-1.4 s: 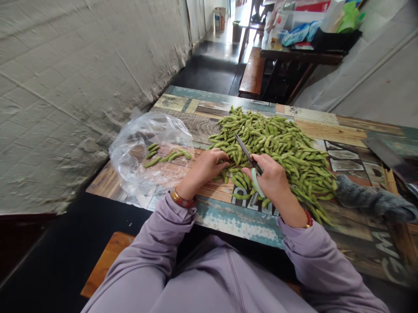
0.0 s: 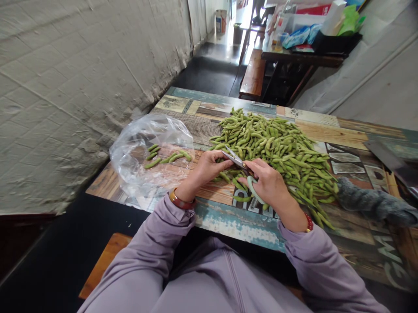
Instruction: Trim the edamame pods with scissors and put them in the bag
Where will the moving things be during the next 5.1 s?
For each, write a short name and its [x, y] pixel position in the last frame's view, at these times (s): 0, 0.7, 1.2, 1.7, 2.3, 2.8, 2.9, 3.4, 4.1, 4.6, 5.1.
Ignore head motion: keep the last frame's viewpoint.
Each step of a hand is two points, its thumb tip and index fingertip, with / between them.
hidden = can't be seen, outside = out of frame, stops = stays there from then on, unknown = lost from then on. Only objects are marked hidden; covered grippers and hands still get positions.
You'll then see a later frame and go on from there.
scissors with pale green handles: [244, 168] [249, 164] [246, 165] [247, 163] [246, 165] [250, 165] [252, 165] [252, 163] [249, 165] stops
green edamame pod: [221, 160] [219, 154] [217, 156] [228, 160] [226, 159] [216, 150] [204, 148] hidden hidden hidden hidden
green edamame pod: hidden hidden hidden hidden hidden hidden hidden hidden [225, 166] [229, 157] [228, 160]
left hand: [234, 163]/[236, 163] [229, 156]/[225, 156] [225, 149]/[219, 151] [237, 160]/[236, 164] [236, 156]/[232, 164] [221, 151]/[215, 163] [205, 146]/[201, 157] [219, 175]/[222, 175] [236, 168]/[231, 166] [239, 158]/[238, 158] [238, 162]/[239, 161]
right hand: [243, 176]/[241, 166] [246, 172]/[246, 163] [243, 176]/[243, 161] [241, 175]/[244, 160] [242, 173]/[243, 164] [244, 172]/[245, 163] [246, 169]/[248, 161] [248, 168]/[249, 161] [244, 173]/[245, 162] [243, 176]/[244, 161] [242, 177]/[242, 163]

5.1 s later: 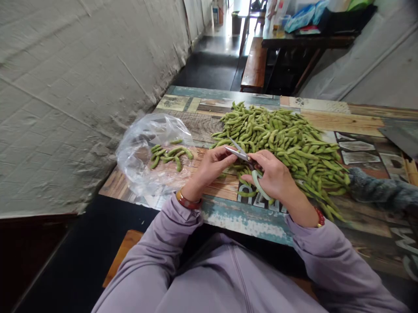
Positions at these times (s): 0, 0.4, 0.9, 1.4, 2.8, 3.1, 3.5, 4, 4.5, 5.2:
scissors with pale green handles: [250, 162] [248, 163] [252, 159] [249, 160] [256, 156] [255, 157] [251, 158] [248, 163] [247, 164] [249, 159]
green edamame pod: hidden hidden hidden hidden hidden [236, 164] [227, 153] [226, 158] [224, 157] [225, 154]
left hand: [240, 158]/[240, 156] [239, 159]/[240, 159] [233, 156]/[228, 155] [231, 156]/[224, 153] [241, 161]/[239, 162] [242, 166]/[240, 167] [236, 155]/[234, 153] [241, 160]/[239, 159] [237, 159]/[235, 161] [231, 152]/[226, 150]
right hand: [245, 173]/[244, 158] [242, 174]/[244, 163] [246, 169]/[248, 156] [243, 174]/[245, 157] [251, 164]/[252, 154] [250, 164]/[250, 156] [247, 170]/[248, 157] [244, 176]/[244, 162] [245, 175]/[245, 164] [247, 171]/[247, 158]

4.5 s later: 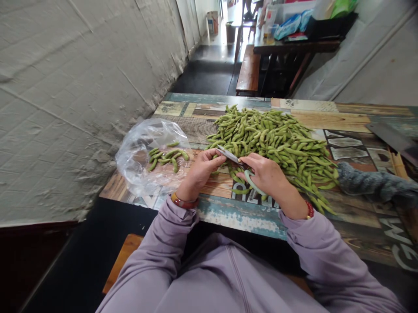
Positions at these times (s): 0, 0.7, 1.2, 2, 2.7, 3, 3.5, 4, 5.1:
scissors with pale green handles: [240, 163] [242, 158] [242, 159] [242, 163] [247, 157] [247, 157] [242, 161] [238, 164] [239, 170]
green edamame pod: [217, 156] [218, 154] [226, 158] [223, 155] hidden hidden hidden hidden hidden
green edamame pod: hidden hidden hidden hidden [214, 173] [214, 169] [218, 157] [216, 161] [214, 162]
left hand: [229, 158]/[228, 160] [223, 152]/[219, 150] [231, 157]/[230, 160] [226, 154]/[225, 157] [220, 165]/[219, 166] [214, 172]/[214, 172] [221, 157]/[222, 162] [227, 161]/[228, 164] [227, 165]/[226, 167]
right hand: [239, 174]/[239, 163] [240, 169]/[240, 157] [239, 170]/[238, 159] [239, 171]/[239, 163] [243, 164]/[243, 157] [243, 164]/[243, 156] [238, 171]/[239, 159] [234, 178]/[234, 164] [237, 179]/[236, 170]

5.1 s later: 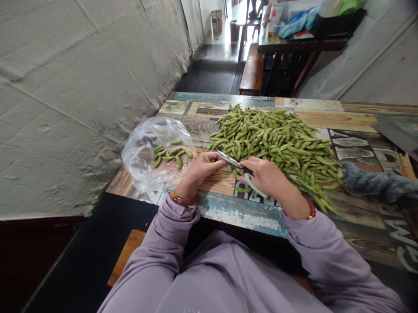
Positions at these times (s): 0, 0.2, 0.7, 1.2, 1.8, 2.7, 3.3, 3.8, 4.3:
scissors with pale green handles: [241, 168] [241, 168] [242, 161] [241, 160] [246, 158] [256, 150] [255, 150] [250, 152] [249, 154]
green edamame pod: [217, 159] [217, 158] [214, 151] [224, 156] [217, 149] hidden hidden hidden hidden
left hand: [230, 163]/[229, 165] [229, 161]/[225, 166] [216, 147]/[212, 150] [227, 153]/[222, 157] [217, 147]/[215, 150] [242, 153]/[237, 154] [237, 146]/[235, 145] [237, 146]/[232, 150] unknown
right hand: [239, 177]/[239, 168] [240, 178]/[239, 170] [241, 171]/[240, 161] [237, 171]/[238, 159] [240, 165]/[242, 157] [248, 154]/[251, 147] [246, 156]/[250, 148] [243, 162]/[246, 150] [242, 163]/[244, 152]

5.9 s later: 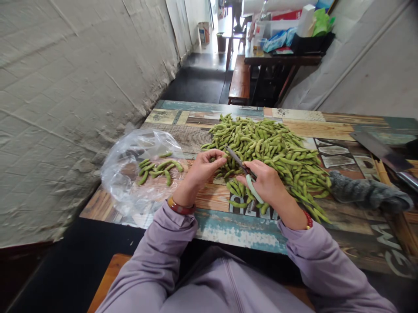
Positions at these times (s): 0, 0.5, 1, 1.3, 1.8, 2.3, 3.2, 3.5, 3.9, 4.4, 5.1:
green edamame pod: hidden hidden hidden hidden hidden [229, 166] [220, 160] [220, 161] [220, 161] [215, 164] [223, 162]
left hand: [229, 160]/[225, 161] [226, 156]/[221, 155] [231, 159]/[225, 159] [225, 153]/[221, 155] [228, 163]/[227, 164] [232, 168]/[232, 169] [235, 163]/[231, 163] [235, 165]/[233, 165] [234, 166]/[228, 166] [224, 151]/[216, 156] [232, 156]/[225, 163]

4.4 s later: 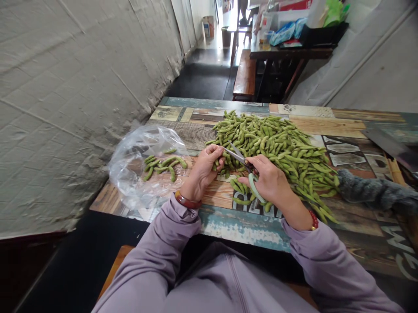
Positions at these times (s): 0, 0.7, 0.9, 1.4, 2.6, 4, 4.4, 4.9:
left hand: [228, 148]/[220, 152] [235, 152]/[229, 159] [233, 150]/[226, 158] [222, 144]/[218, 153] [228, 163]/[231, 164] [236, 161]/[236, 163] [232, 158]/[228, 160] [230, 153]/[224, 153]
right hand: [241, 176]/[243, 163] [240, 174]/[242, 165] [240, 175]/[241, 167] [246, 169]/[247, 162] [245, 170]/[245, 162] [244, 175]/[245, 165] [245, 172]/[246, 163] [240, 177]/[243, 162]

